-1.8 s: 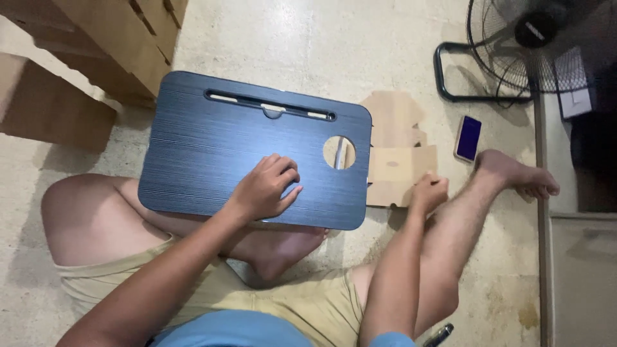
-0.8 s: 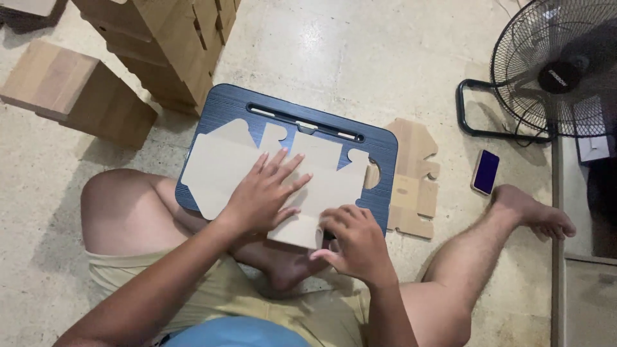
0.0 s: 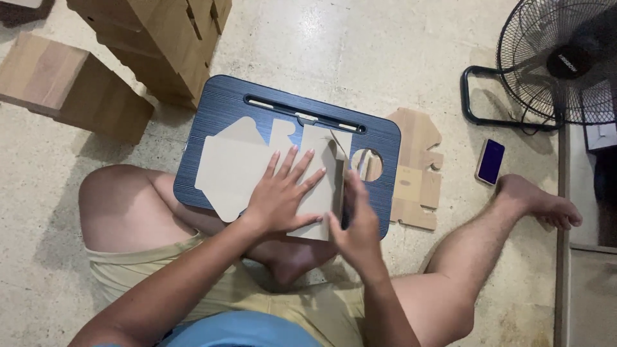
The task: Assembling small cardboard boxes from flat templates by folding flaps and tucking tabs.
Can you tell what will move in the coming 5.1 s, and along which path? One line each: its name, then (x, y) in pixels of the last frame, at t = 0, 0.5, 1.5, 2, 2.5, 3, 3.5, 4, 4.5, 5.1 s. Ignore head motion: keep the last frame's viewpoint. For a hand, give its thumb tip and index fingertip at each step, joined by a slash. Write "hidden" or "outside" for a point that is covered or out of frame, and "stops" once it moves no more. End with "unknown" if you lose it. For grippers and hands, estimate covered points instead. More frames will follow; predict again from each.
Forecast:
wood-patterned cardboard box template: (289, 176) (292, 175) (335, 187) (297, 178) (282, 181) (280, 182) (309, 188) (311, 183) (303, 180) (303, 178)
left hand: (321, 218)/(324, 172) (302, 203)/(316, 166) (307, 194)/(321, 166) (269, 155)/(283, 145) (236, 142)/(264, 144) (248, 161)/(235, 142) (325, 236)/(322, 207) (271, 179)/(260, 161) (225, 144)/(226, 155) (221, 139)/(218, 148)
right hand: (329, 215)/(355, 167) (309, 218)/(326, 184) (405, 214)/(402, 209) (323, 223)/(326, 185) (283, 223)/(307, 178) (282, 220)/(302, 182) (403, 198)/(369, 167) (330, 222)/(338, 187) (320, 217)/(328, 180) (319, 216)/(329, 180)

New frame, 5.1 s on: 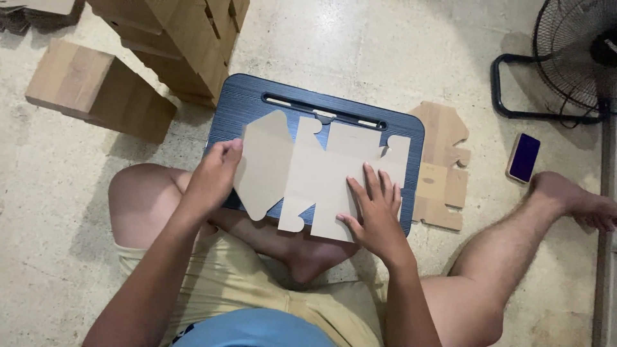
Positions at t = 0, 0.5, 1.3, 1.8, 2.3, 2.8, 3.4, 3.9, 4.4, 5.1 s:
wood-patterned cardboard box template: (321, 176) (343, 178) (319, 178) (303, 180) (303, 179) (302, 180) (304, 178) (301, 183) (300, 183) (299, 178)
left hand: (239, 138)/(236, 147) (333, 243)/(320, 188) (325, 205)/(332, 169) (310, 199)/(306, 172) (311, 198)/(305, 175) (311, 199)/(306, 175) (304, 190)/(307, 175) (289, 173)/(294, 171) (284, 174)/(289, 170) (282, 176)/(284, 171)
right hand: (337, 215)/(347, 179) (335, 214)/(346, 179) (357, 259)/(361, 193) (362, 223)/(364, 201) (379, 183)/(408, 149) (392, 190)/(371, 187) (338, 165)/(340, 119) (319, 196)/(329, 169) (307, 254)/(301, 196) (333, 203)/(340, 175)

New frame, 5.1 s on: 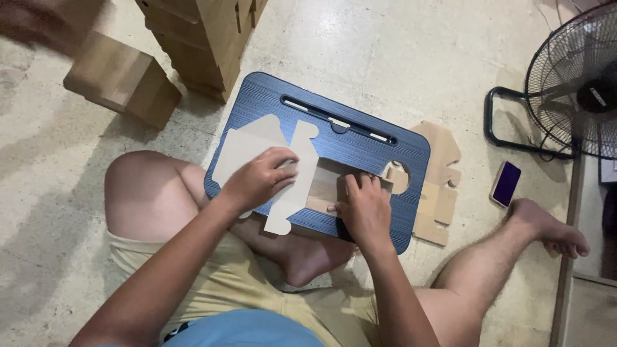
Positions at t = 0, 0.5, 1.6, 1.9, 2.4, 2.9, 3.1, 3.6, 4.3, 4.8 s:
wood-patterned cardboard box template: (308, 183) (305, 188) (310, 183) (307, 185) (316, 194) (310, 189) (312, 190) (315, 189) (325, 180) (326, 179)
left hand: (294, 179)/(296, 175) (274, 178)/(275, 172) (261, 168)/(262, 168) (255, 164)/(253, 163) (248, 166)/(246, 164) (246, 167)/(243, 165) (245, 167)/(242, 165) (269, 176)/(269, 175) (339, 206)/(346, 206) (344, 207)/(350, 206)
right hand: (337, 210)/(348, 185) (301, 168)/(312, 123) (288, 148)/(290, 123) (279, 145)/(278, 141) (266, 180)/(268, 159) (263, 190)/(260, 169) (258, 193)/(271, 166) (360, 277)/(370, 213) (379, 226)/(380, 225) (365, 208)/(365, 208)

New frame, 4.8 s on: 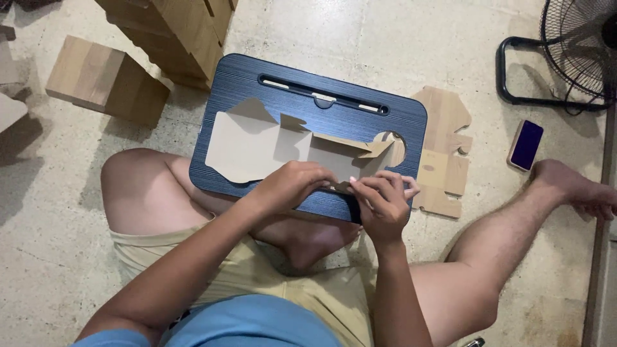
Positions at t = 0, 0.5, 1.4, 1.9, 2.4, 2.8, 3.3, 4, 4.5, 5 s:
left hand: (330, 184)/(337, 182) (322, 188)/(322, 189) (322, 189)/(324, 189) (324, 180)/(326, 180) (325, 184)/(329, 184) (324, 183)/(328, 186) (275, 229)/(298, 172) (311, 186)/(313, 185) (325, 186)/(317, 185) (333, 185)/(327, 187)
right hand: (352, 182)/(350, 182) (357, 185)/(346, 186) (345, 204)/(370, 161) (372, 205)/(376, 203) (349, 183)/(351, 183) (345, 183)/(346, 185) (350, 186)/(344, 187) (340, 187)/(329, 181) stops

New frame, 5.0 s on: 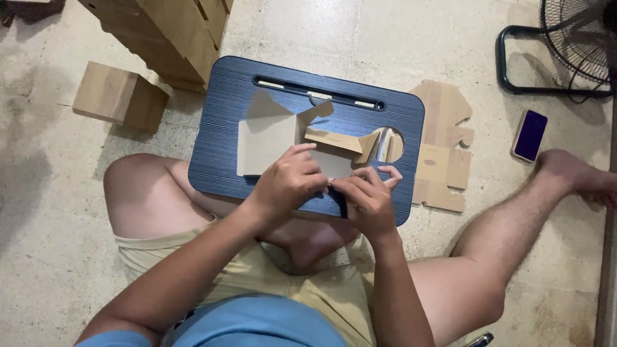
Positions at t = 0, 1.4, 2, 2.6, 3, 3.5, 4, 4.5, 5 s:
wood-patterned cardboard box template: (307, 149) (315, 124) (359, 152) (356, 152) (354, 149) (352, 148) (362, 149) (360, 149) (342, 147)
left hand: (329, 182)/(324, 185) (315, 205)/(286, 172) (288, 177)/(299, 154) (291, 168)/(291, 168) (309, 172)/(311, 170) (309, 173)/(320, 169) (317, 170)/(322, 166) (317, 175)/(321, 172) (303, 160)/(301, 150)
right hand: (341, 183)/(329, 182) (309, 160)/(301, 158) (323, 179)/(318, 182) (336, 169)/(330, 165) (334, 179)/(318, 167) (332, 201)/(329, 183) (353, 170)/(353, 175) (330, 171)/(328, 176) (380, 182)/(359, 184)

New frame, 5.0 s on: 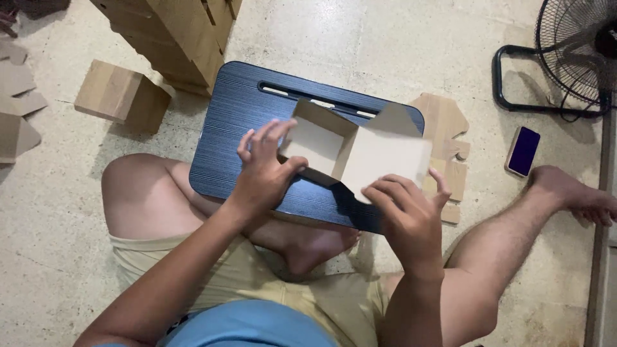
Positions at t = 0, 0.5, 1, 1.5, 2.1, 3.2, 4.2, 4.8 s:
wood-patterned cardboard box template: (345, 154) (321, 165) (334, 198) (348, 220) (321, 179) (328, 185) (329, 202) (330, 201)
left hand: (306, 166)/(305, 156) (328, 193)/(272, 134) (325, 240)/(320, 154) (352, 270)/(350, 185) (279, 150)/(300, 139) (319, 223)/(320, 161) (318, 243)/(310, 178) (316, 233)/(330, 180)
right hand: (381, 191)/(362, 191) (364, 191)/(374, 189) (376, 197)/(374, 191) (362, 213)/(377, 222) (336, 271)/(347, 188) (358, 197)/(381, 180) (353, 214)/(345, 200) (355, 207)/(344, 201)

